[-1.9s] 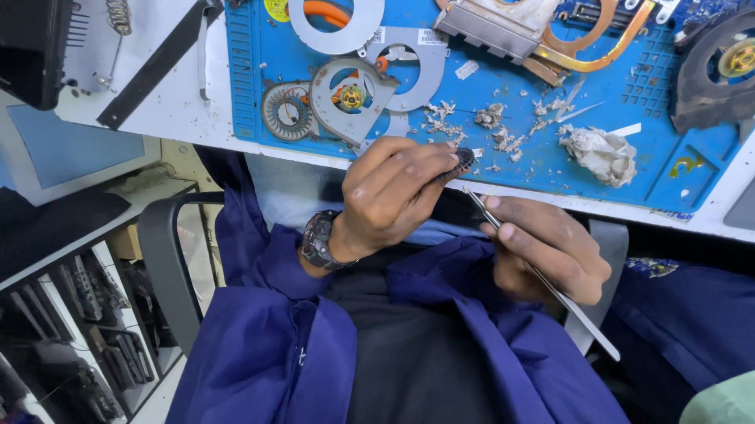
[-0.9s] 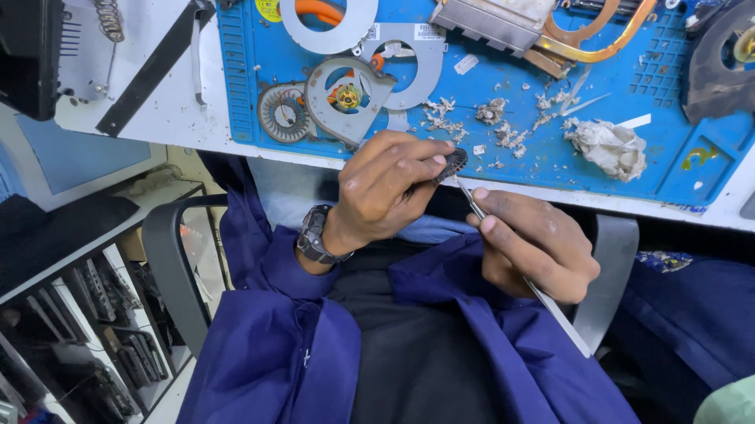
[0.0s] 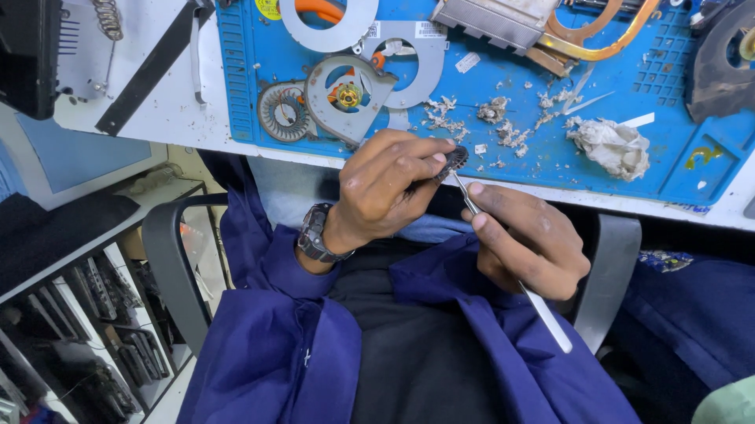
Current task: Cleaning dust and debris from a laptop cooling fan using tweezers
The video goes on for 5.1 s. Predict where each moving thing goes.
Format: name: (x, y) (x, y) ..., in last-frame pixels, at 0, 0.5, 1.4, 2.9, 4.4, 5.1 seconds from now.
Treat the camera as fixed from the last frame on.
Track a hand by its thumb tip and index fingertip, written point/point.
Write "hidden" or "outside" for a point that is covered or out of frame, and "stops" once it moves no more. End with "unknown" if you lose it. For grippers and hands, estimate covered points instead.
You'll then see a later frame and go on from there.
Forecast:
small black fan impeller: (449, 163) (447, 163) (445, 165) (442, 165) (441, 158) (430, 167)
metal tweezers: (510, 263) (481, 257) (527, 272) (513, 249) (521, 251) (501, 239)
left hand: (447, 153)/(444, 166) (452, 154)/(443, 164) (452, 158)/(450, 158) (456, 158)/(455, 149) (455, 156)/(451, 138) (448, 155)/(450, 140)
right hand: (479, 217)/(467, 217) (448, 212)/(448, 220) (477, 232)/(484, 223) (477, 217)/(473, 209) (460, 213)/(482, 216) (452, 203)/(470, 207)

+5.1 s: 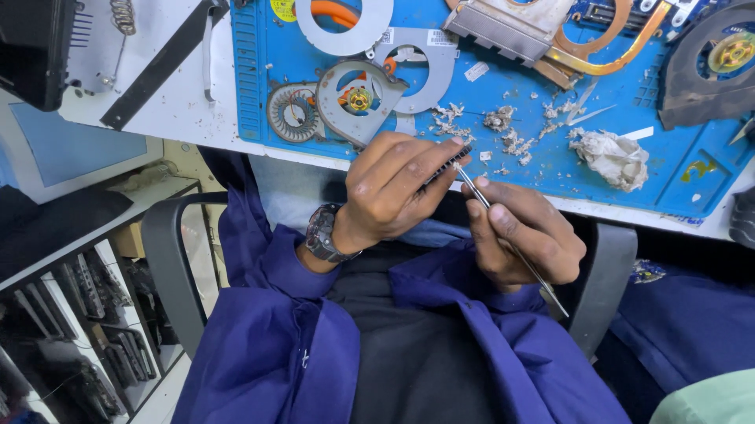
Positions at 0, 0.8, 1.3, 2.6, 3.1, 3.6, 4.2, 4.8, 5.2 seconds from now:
metal tweezers: (511, 241) (508, 239) (508, 249) (529, 245) (526, 238) (495, 251) (491, 260) (539, 260) (553, 245)
left hand: (462, 157)/(465, 142) (460, 157)/(468, 141) (456, 164)/(470, 146) (460, 166)/(470, 147) (459, 166)/(465, 145) (459, 169)/(468, 144) (457, 176)/(467, 147) (458, 156)/(460, 129) (451, 174)/(461, 165)
right hand: (462, 205)/(481, 209) (469, 216)/(472, 211) (469, 232)/(467, 222) (468, 215)/(495, 220) (470, 205)/(494, 208) (466, 233)/(463, 228) (463, 245)/(460, 236) (487, 241)/(501, 235) (500, 227)/(532, 226)

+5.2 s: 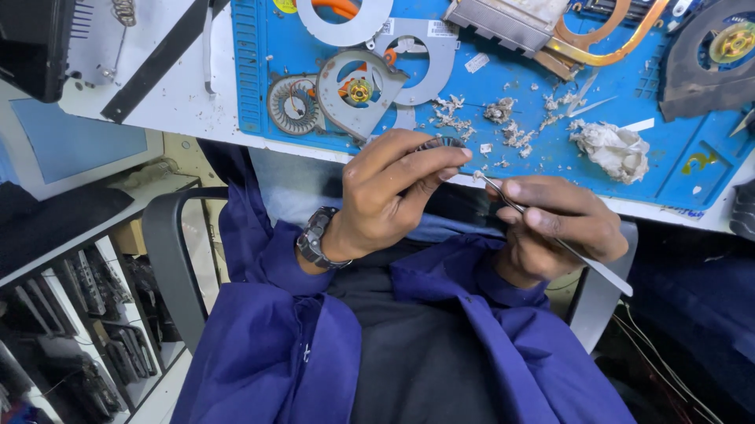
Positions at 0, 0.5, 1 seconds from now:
small black fan impeller: (434, 151) (440, 168) (424, 180)
left hand: (451, 165)/(461, 156) (468, 179)/(470, 168) (455, 174)/(459, 168)

